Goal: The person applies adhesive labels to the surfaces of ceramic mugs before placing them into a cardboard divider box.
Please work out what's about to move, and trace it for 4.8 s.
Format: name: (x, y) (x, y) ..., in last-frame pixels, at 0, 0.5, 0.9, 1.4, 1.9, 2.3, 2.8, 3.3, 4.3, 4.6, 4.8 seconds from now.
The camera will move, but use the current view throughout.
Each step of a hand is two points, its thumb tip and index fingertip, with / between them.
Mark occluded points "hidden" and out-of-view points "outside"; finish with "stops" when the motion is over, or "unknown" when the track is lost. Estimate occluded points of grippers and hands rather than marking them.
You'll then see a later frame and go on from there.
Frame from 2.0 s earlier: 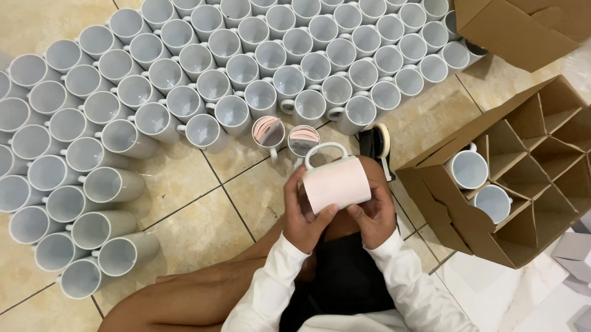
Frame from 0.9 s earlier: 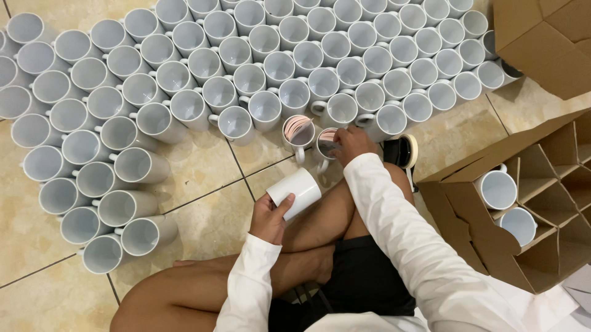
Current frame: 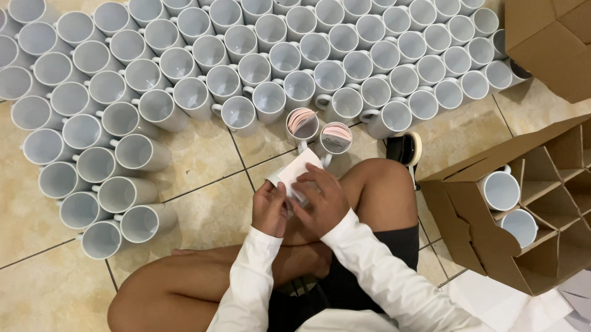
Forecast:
white ceramic mug: (294, 180) (330, 198) (384, 199) (391, 201) (391, 201) (390, 201) (391, 202) (395, 202) (396, 204) (399, 205) (403, 205)
pale pink paper label: (300, 171) (335, 200) (390, 196) (393, 200) (392, 200) (392, 202) (391, 203) (395, 204) (396, 206) (399, 207) (403, 209)
left hand: (285, 180)/(286, 176) (325, 204)/(323, 183) (379, 209)/(379, 183) (387, 200)/(384, 185) (390, 220)/(383, 178) (390, 221)/(382, 182) (389, 222)/(382, 185) (393, 222)/(388, 184) (395, 226)/(386, 189) (398, 227)/(390, 190) (402, 229)/(393, 191)
right hand: (289, 197)/(294, 188) (349, 215)/(349, 184) (413, 205)/(406, 188) (404, 218)/(403, 192) (402, 218)/(402, 191) (401, 221)/(402, 194) (401, 221)/(402, 195) (408, 226)/(411, 192) (412, 191)/(412, 190) (407, 201)/(421, 200) (410, 201)/(420, 197)

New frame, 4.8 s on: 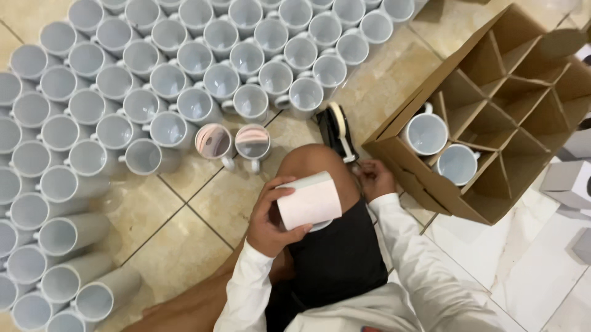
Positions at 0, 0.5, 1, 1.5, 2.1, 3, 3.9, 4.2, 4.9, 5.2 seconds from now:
white ceramic mug: (307, 201) (308, 205) (309, 210) (314, 212) (306, 209) (304, 209) (304, 201) (303, 202) (304, 201) (307, 198)
pale pink paper label: (309, 205) (308, 211) (311, 218) (318, 221) (309, 212) (306, 212) (306, 203) (306, 204) (306, 203) (309, 200)
left hand: (314, 226)/(293, 191) (314, 230)/(295, 197) (312, 234)/(298, 204) (318, 240)/(307, 209) (310, 233)/(293, 198) (308, 233)/(291, 198) (305, 227)/(282, 193) stops
right hand: (355, 170)/(364, 162) (317, 190)/(316, 186) (310, 195)/(315, 178) (316, 195)/(333, 172) (352, 159)/(355, 150) (354, 168)/(368, 161) (321, 219)/(353, 212) (320, 223)/(351, 215) (320, 214)/(347, 213) (329, 214)/(346, 216)

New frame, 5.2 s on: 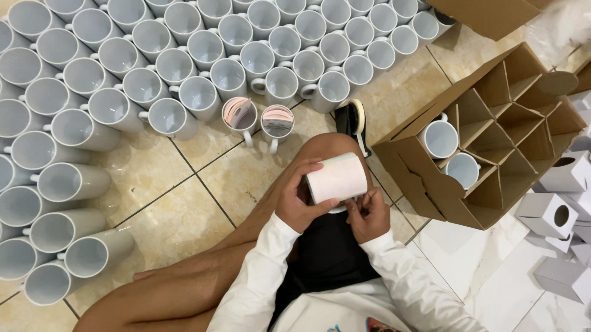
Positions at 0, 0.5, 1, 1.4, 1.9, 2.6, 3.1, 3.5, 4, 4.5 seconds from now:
white ceramic mug: (335, 179) (334, 180) (338, 181) (392, 185) (430, 212) (469, 273) (505, 266) (586, 212) (578, 197) (559, 190)
pale pink paper label: (337, 181) (335, 182) (333, 183) (384, 189) (405, 228) (437, 289) (453, 283) (520, 224) (519, 207) (506, 201)
left hand: (339, 200)/(320, 168) (339, 203)/(320, 170) (337, 202)/(321, 170) (378, 210)/(374, 169) (405, 232)/(423, 188) (408, 288)/(430, 242) (427, 263)/(465, 249) (518, 216)/(516, 200) (493, 208)/(490, 200) (465, 210)/(468, 206)
right hand: (347, 200)/(364, 203) (339, 195)/(361, 188) (349, 210)/(363, 192) (369, 202)/(389, 171) (413, 214)/(416, 200) (457, 278)/(425, 255) (474, 277)/(466, 277) (543, 244)/(546, 232) (541, 226)/(545, 218) (525, 217)/(526, 212)

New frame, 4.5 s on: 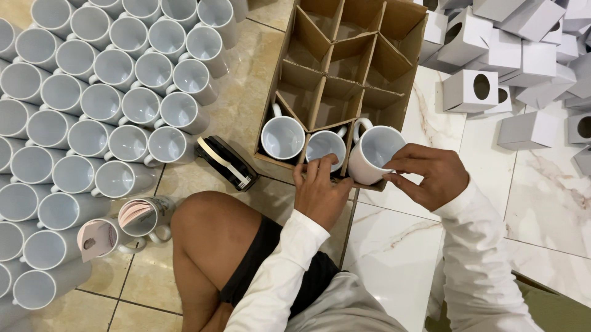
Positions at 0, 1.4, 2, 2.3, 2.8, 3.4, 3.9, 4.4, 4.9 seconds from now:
white ceramic mug: (377, 154) (355, 170) stops
left hand: (348, 186)/(346, 182) (117, 329)/(110, 331) outside outside outside outside outside outside outside
right hand: (389, 173)/(386, 168) outside outside outside outside outside (67, 331)/(89, 317) (103, 322)/(103, 298) (114, 221)/(104, 224)

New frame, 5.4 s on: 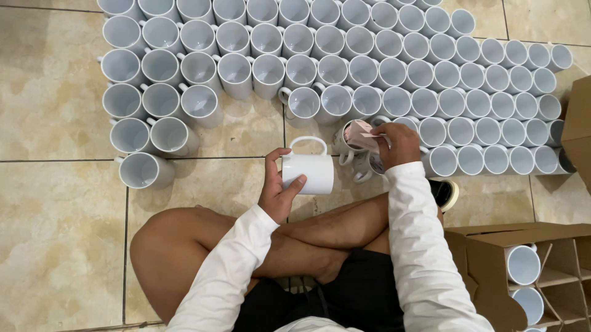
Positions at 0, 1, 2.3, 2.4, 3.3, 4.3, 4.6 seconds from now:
white ceramic mug: (307, 174) (310, 168) (324, 182) (323, 182) (327, 185) (338, 194) (342, 199)
pale pink paper label: (363, 136) (332, 165) (327, 186) (325, 186) (329, 189) (334, 196) (338, 201)
left hand: (300, 177)/(286, 152) (304, 175)/(294, 150) (319, 207)/(312, 162) (318, 207)/(313, 167) (321, 211)/(317, 172) (326, 214)/(319, 180) (336, 224)/(326, 183)
right hand: (374, 135)/(373, 132) (331, 175)/(330, 163) (335, 207)/(345, 178) (333, 207)/(343, 178) (336, 210)/(346, 180) (348, 217)/(352, 181) (433, 211)/(442, 200)

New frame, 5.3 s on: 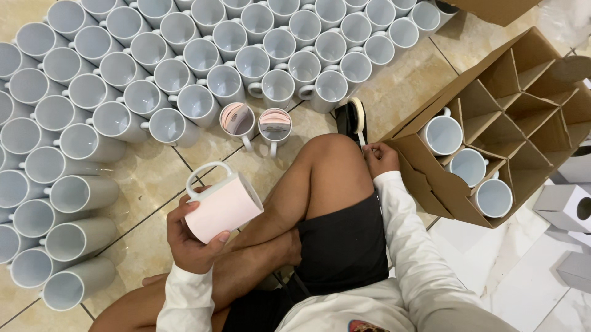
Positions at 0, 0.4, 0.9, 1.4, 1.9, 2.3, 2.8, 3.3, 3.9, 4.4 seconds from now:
white ceramic mug: (223, 207) (225, 207) (254, 207) (346, 174) (357, 170) (360, 171) (270, 197) (237, 214) (235, 214) (320, 188)
pale pink paper label: (222, 210) (224, 210) (251, 209) (346, 177) (358, 173) (361, 175) (276, 208) (245, 220) (241, 218) (322, 192)
left hand: (226, 231)/(196, 206) (228, 233)/(200, 206) (254, 231)/(229, 200) (342, 199)/(322, 165) (357, 194)/(337, 162) (364, 194)/(343, 165) (282, 224)/(262, 199) (247, 238)/(230, 218) (245, 238)/(224, 213) (319, 213)/(299, 183)
right hand: (366, 148)/(365, 150) (367, 153)/(366, 154) (367, 156)/(367, 156) (365, 156)/(366, 159) (362, 162)/(365, 161) (390, 161)/(395, 151) (282, 190)/(280, 187) (242, 197)/(250, 183) (264, 216)/(260, 168) (370, 148)/(373, 144)

